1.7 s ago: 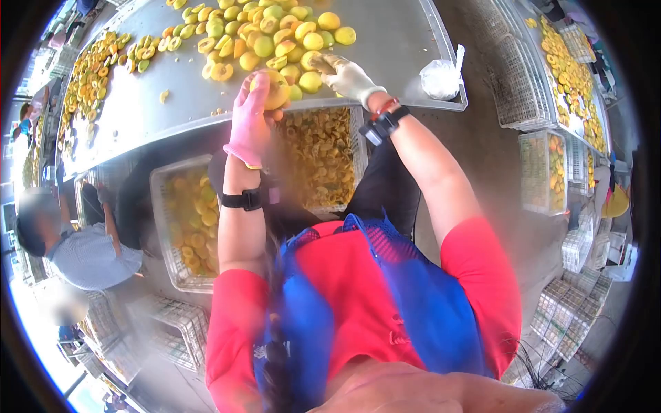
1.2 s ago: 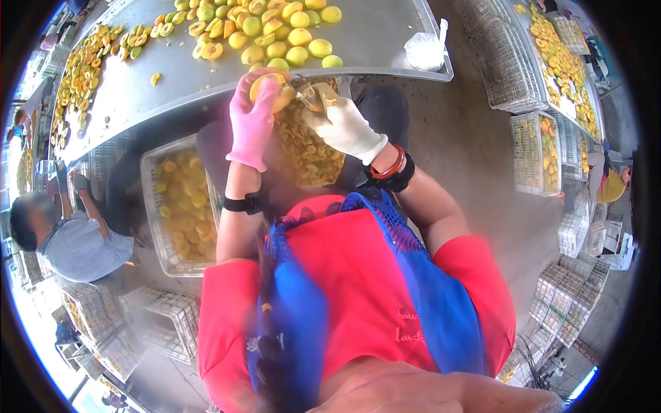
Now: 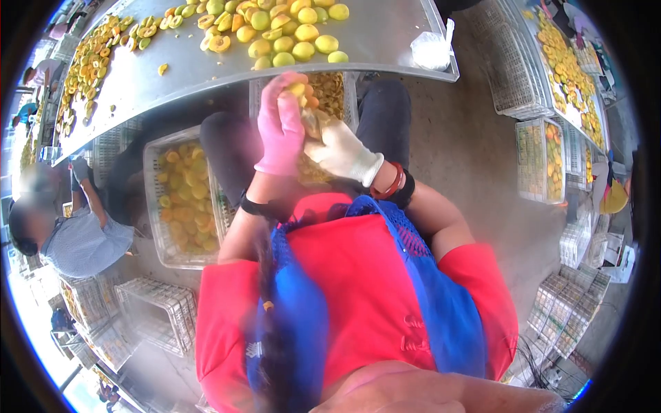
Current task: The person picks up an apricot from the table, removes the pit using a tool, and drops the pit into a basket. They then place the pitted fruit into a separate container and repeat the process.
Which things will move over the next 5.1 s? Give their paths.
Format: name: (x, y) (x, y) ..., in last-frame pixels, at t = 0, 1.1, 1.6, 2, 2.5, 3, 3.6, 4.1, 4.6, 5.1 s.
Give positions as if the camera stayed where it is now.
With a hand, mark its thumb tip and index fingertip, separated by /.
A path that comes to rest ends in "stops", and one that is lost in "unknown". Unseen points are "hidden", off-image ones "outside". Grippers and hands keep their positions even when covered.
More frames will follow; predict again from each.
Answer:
metal pitting tool with wooden handle: (312, 122) (309, 140) (325, 134) (334, 123) (342, 96) (342, 93) (349, 93) (397, 80) (390, 28) (489, 13)
yellow-orange apricot half: hidden hidden hidden hidden (272, 42) (318, 97) (327, 100) (311, 95) (289, 108) (281, 108)
left hand: (285, 93)/(291, 77) (164, 179)/(153, 183) (242, 37)/(233, 45) (280, 27)/(260, 31) (291, 48)/(282, 39) (323, 102)/(319, 83) (330, 107)/(325, 86) (314, 97)/(305, 80) (271, 91)/(281, 89) (261, 95)/(274, 91)
right hand: (302, 138)/(295, 126) (309, 154)/(313, 154) (318, 146)/(320, 144) (330, 135)/(334, 144) (331, 110)/(335, 101) (326, 107)/(332, 92) (333, 113)/(338, 84) (383, 80)/(392, 68) (396, 5)/(371, 20) (613, 220)/(402, 407)

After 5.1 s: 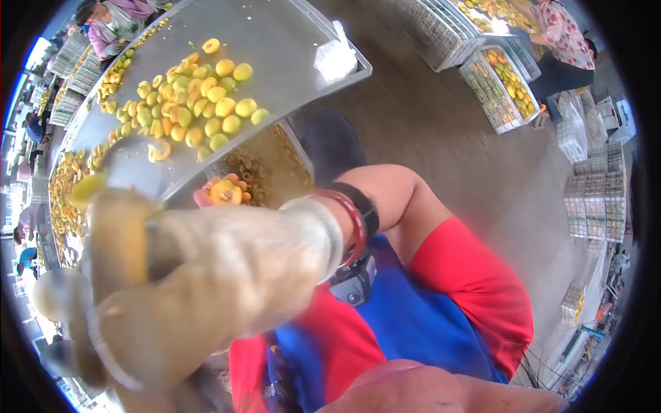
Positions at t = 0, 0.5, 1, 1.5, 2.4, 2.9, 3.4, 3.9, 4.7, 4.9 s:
metal pitting tool with wooden handle: (119, 232) (115, 226) (200, 233) (245, 192) (252, 201) (256, 206) (259, 219) (253, 217) (268, 186) (267, 180)
yellow-orange apricot half: (225, 193) (221, 196) (220, 199) (218, 202) (231, 194) (235, 191) (245, 202) (181, 239) hidden hidden
left hand: (203, 192)/(213, 181) (199, 188)/(213, 173) (200, 192)/(215, 175) (179, 202)/(210, 174) (218, 192)/(230, 198) (213, 190)/(233, 179) (240, 196)/(247, 190) (149, 246)/(171, 225) (202, 131)/(188, 126) (203, 131)/(187, 130)
right hand: (125, 329)/(133, 361) (140, 347)/(138, 357) (219, 237)/(204, 252) (250, 211)/(252, 196) (253, 220)/(242, 203) (256, 224)/(252, 222) (265, 236)/(272, 231) (258, 236)/(259, 233) (269, 198)/(276, 200) (267, 194)/(274, 195)

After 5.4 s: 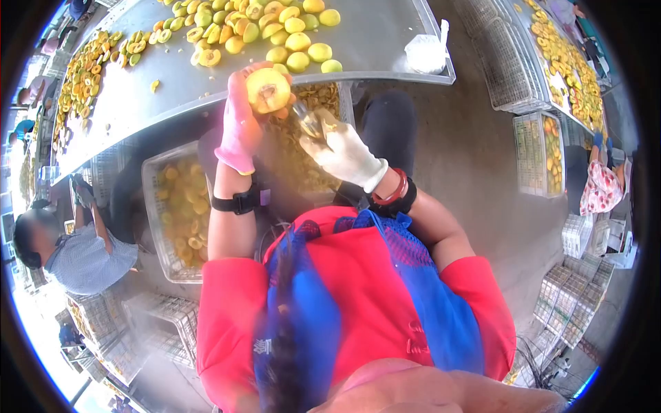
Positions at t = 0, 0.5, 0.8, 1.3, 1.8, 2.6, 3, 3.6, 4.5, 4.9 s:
metal pitting tool with wooden handle: (308, 120) (312, 133) (311, 131) (309, 135) (313, 142) (299, 167) (312, 159) (319, 149) (314, 132) (318, 141)
yellow apricot half: (268, 91) (295, 111) (290, 113) (298, 113) (300, 121) (282, 134) hidden hidden hidden hidden
yellow-green apricot half: (256, 78) (256, 78) (256, 78) (256, 78) (256, 78) (256, 78) (256, 78) (260, 79) (299, 118) (305, 123)
left hand: (233, 73)/(269, 65) (265, 97)/(297, 92) (245, 105)/(288, 89) (271, 105)/(299, 92) (264, 105)/(304, 99) (238, 117)/(283, 107) (163, 179)/(147, 184) (263, 78)/(258, 68) (269, 95)/(310, 97) (277, 94)/(315, 109)
right hand: (304, 143)/(310, 127) (303, 153)/(302, 135) (301, 150)/(302, 134) (302, 154)/(301, 137) (308, 165)/(304, 151) (299, 190)/(303, 191) (310, 173)/(315, 169) (312, 161)/(318, 163) (309, 151)/(320, 135) (315, 161)/(317, 142)

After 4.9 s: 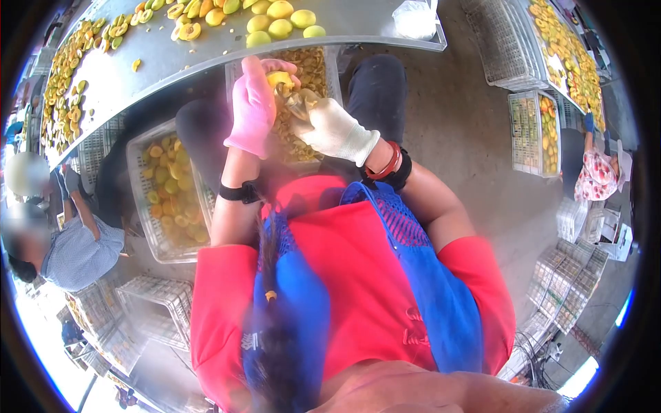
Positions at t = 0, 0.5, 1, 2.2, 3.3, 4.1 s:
metal pitting tool with wooden handle: (295, 103) (296, 101) (297, 106) (298, 109) (291, 62) hidden
yellow-green apricot half: (279, 83) (281, 79) (288, 83) (292, 85) hidden hidden
large yellow-green apricot half: (258, 39) (258, 39) (258, 39) (258, 39) (258, 39) (231, 20)
left hand: (248, 54)/(291, 69) (245, 58)/(291, 63) (262, 54)/(295, 74) (262, 51)/(304, 71) (247, 33)/(224, 33) (210, 23)/(229, 15)
right hand: (293, 124)/(294, 104) (290, 121)/(293, 102) (296, 134)/(298, 132) (289, 126)/(289, 119) (284, 83)/(288, 80) (575, 143)/(534, 100)

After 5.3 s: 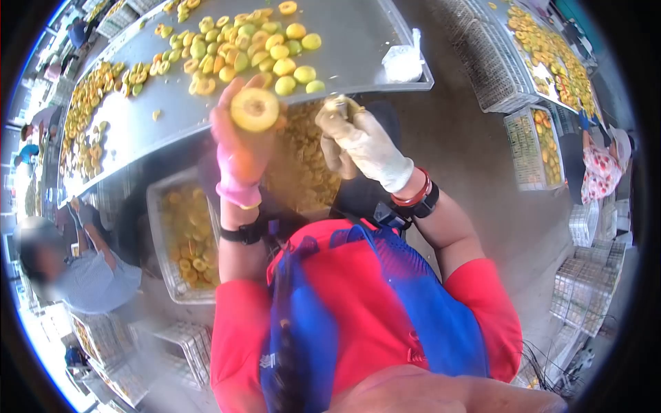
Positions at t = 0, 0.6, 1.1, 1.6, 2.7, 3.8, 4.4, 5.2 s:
metal pitting tool with wooden handle: (335, 116) (301, 136) (302, 139) (297, 154) (293, 183) (315, 150) (293, 140) (300, 134)
large yellow-green apricot half: (254, 108) (277, 126) (285, 119) (278, 134) (225, 150) hidden hidden hidden
yellow apricot half: (266, 78) (266, 78) (266, 78) (266, 78) (266, 78) (260, 74) (265, 116) (280, 118)
left hand: (218, 110)/(240, 80) (259, 115)/(275, 96) (283, 138)/(283, 106) (235, 117)/(291, 113) (202, 137)/(229, 131) (263, 74)/(259, 75) (245, 113)/(259, 99) (274, 126)/(276, 104)
right hand: (324, 115)/(320, 123) (297, 154)/(304, 139) (299, 165)/(298, 170) (292, 172)/(294, 170) (293, 197)/(298, 194) (310, 160)/(313, 158) (286, 154)/(293, 159) (291, 150)/(290, 156)

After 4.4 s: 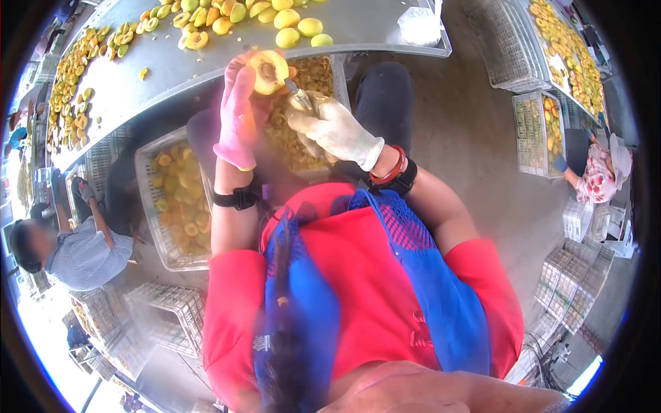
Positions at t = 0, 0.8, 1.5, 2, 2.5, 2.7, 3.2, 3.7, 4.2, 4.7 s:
metal pitting tool with wooden handle: (299, 99) (310, 94) (299, 115) (295, 121) (292, 129) (282, 131) (300, 116) (312, 118) (314, 122) (328, 60)
yellow apricot half: (268, 71) (288, 74) (284, 91) (284, 98) (289, 106) (229, 107) hidden hidden hidden hidden
yellow-orange apricot half: hidden hidden hidden hidden hidden hidden hidden hidden (250, 51) (274, 54)
left hand: (244, 67)/(260, 51) (280, 84)/(283, 58) (263, 92)/(282, 71) (273, 102)/(282, 80) (268, 105)/(290, 85) (194, 108)/(219, 87) (178, 68)/(158, 67) (225, 31)/(208, 18) (253, 55)/(245, 38) (280, 55)/(277, 33)
right hand: (291, 116)/(299, 122) (298, 112)/(295, 119) (291, 137)/(296, 138) (292, 147)/(300, 141) (290, 149)/(298, 149) (284, 154)/(293, 152) (297, 132)/(300, 131) (313, 137)/(314, 135) (312, 138)/(312, 130) (312, 76)/(318, 66)

